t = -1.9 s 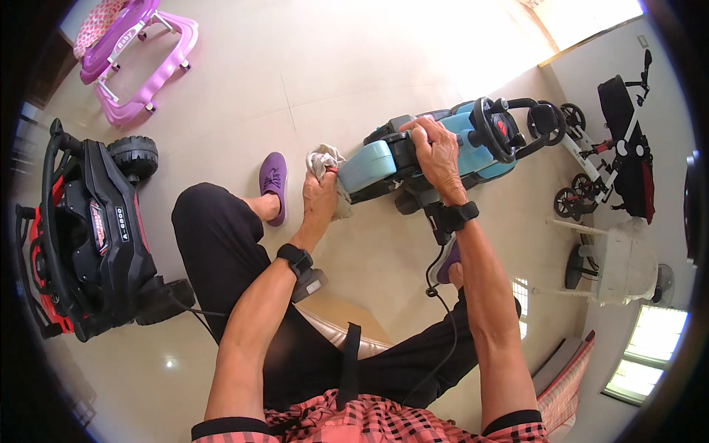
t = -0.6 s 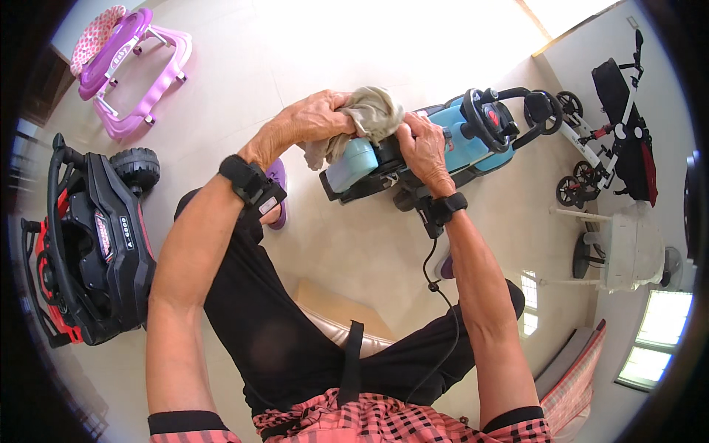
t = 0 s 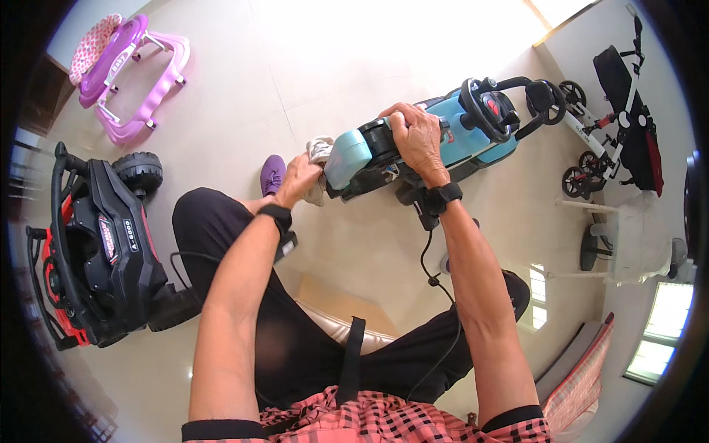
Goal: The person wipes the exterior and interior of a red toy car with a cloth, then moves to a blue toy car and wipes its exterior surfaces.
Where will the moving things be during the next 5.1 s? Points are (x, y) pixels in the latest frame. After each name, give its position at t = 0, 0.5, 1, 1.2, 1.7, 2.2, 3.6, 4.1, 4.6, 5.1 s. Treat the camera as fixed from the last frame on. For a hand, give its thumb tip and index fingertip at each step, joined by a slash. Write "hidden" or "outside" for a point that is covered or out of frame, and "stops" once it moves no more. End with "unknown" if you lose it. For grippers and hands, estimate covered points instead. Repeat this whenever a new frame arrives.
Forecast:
beige cleaning cloth: (319, 155) (323, 207) (311, 189) (343, 229) (369, 228) (370, 222) (360, 196) (357, 259) (348, 270) (350, 256)
blue ride-on toy excavator car: (445, 135) (437, 135) (441, 136) (438, 132) (444, 133) (446, 137) (440, 132) (447, 143) (459, 167) (459, 167)
left hand: (319, 164)/(322, 162) (330, 210)/(333, 204) (322, 199)/(319, 194) (342, 228)/(342, 222) (375, 227)/(374, 221) (376, 239)/(373, 234) (351, 183)/(349, 166) (380, 241)/(383, 201) (373, 244)/(376, 217) (359, 256)/(362, 240)
right hand: (396, 114)/(386, 119) (384, 110)/(376, 115) (387, 109)/(380, 115) (387, 105)/(379, 111) (390, 105)/(383, 109) (394, 220)/(393, 207) (379, 185)/(367, 188) (370, 233)/(360, 239) (360, 253)/(346, 255) (377, 270)/(362, 268)

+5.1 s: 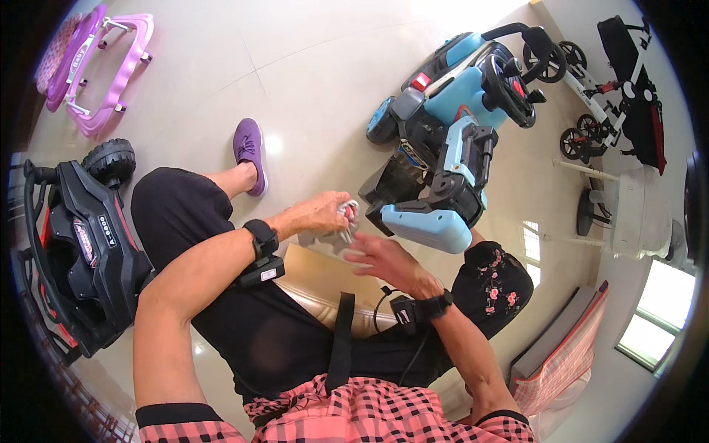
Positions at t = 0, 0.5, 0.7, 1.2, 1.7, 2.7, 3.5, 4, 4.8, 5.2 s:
beige cleaning cloth: (338, 227) (373, 155) (377, 166) (367, 185) (359, 194) (359, 204) (393, 141) (380, 154) (410, 110) (462, 108)
left hand: (348, 227)/(351, 208) (383, 152)/(378, 151) (380, 168)/(381, 168) (370, 186)/(373, 185) (359, 183)/(363, 183) (361, 182)/(363, 187) (389, 144)/(395, 144) (377, 166)/(385, 164) (411, 102)/(421, 95) (465, 114)/(471, 116)
right hand: (369, 243)/(352, 240) (388, 238)/(404, 211) (380, 247)/(387, 217) (382, 238)/(394, 214) (380, 235)/(391, 208) (385, 224)/(388, 215) (380, 230)/(388, 200) (378, 230)/(379, 221) (371, 224)/(373, 198) (374, 222)/(375, 195)

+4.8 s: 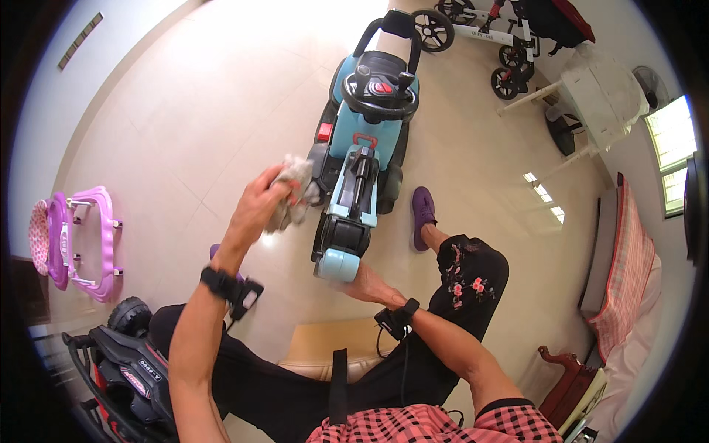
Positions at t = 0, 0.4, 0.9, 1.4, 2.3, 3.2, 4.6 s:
beige cleaning cloth: (291, 190) (342, 153) (344, 180) (338, 207) (359, 259) (352, 276) (319, 190)
blue ride-on toy excavator car: (362, 150) (365, 151) (362, 155) (364, 165) (359, 209) (355, 215) (365, 213)
left hand: (286, 186)/(296, 171) (344, 157)/(356, 152) (336, 188)/(349, 178) (326, 225)/(345, 219) (367, 296)/(386, 291) (323, 258)/(338, 261) (316, 183)/(322, 174)
right hand: (334, 285)/(326, 263) (332, 283)/(321, 262) (326, 292)/(316, 269) (329, 305)/(318, 278) (347, 332)/(326, 305) (337, 330)/(322, 309) (353, 302)/(334, 304)

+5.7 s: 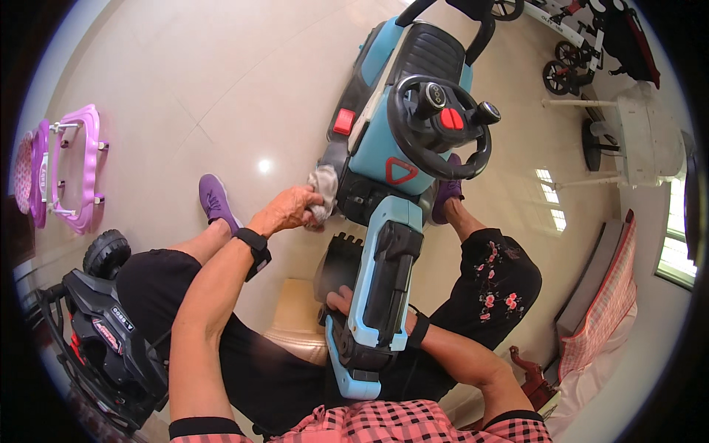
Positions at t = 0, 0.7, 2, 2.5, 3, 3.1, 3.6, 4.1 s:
beige cleaning cloth: (322, 192) (339, 195) (343, 137) (346, 165) (347, 160) (344, 161) (340, 179) (296, 226)
left hand: (307, 209)/(322, 201) (345, 190)/(346, 185) (346, 160)/(348, 152) (360, 197)/(362, 192) (354, 198)/(364, 183) (352, 201)/(360, 189) (348, 225)/(355, 209) (287, 238)/(285, 233)
right hand: (359, 295)/(342, 288) (366, 290)/(350, 281) (350, 312)/(337, 300) (359, 302)/(344, 291) (357, 292)/(346, 287) (359, 287)/(350, 283) (355, 298)/(345, 291) (351, 295)/(338, 295)

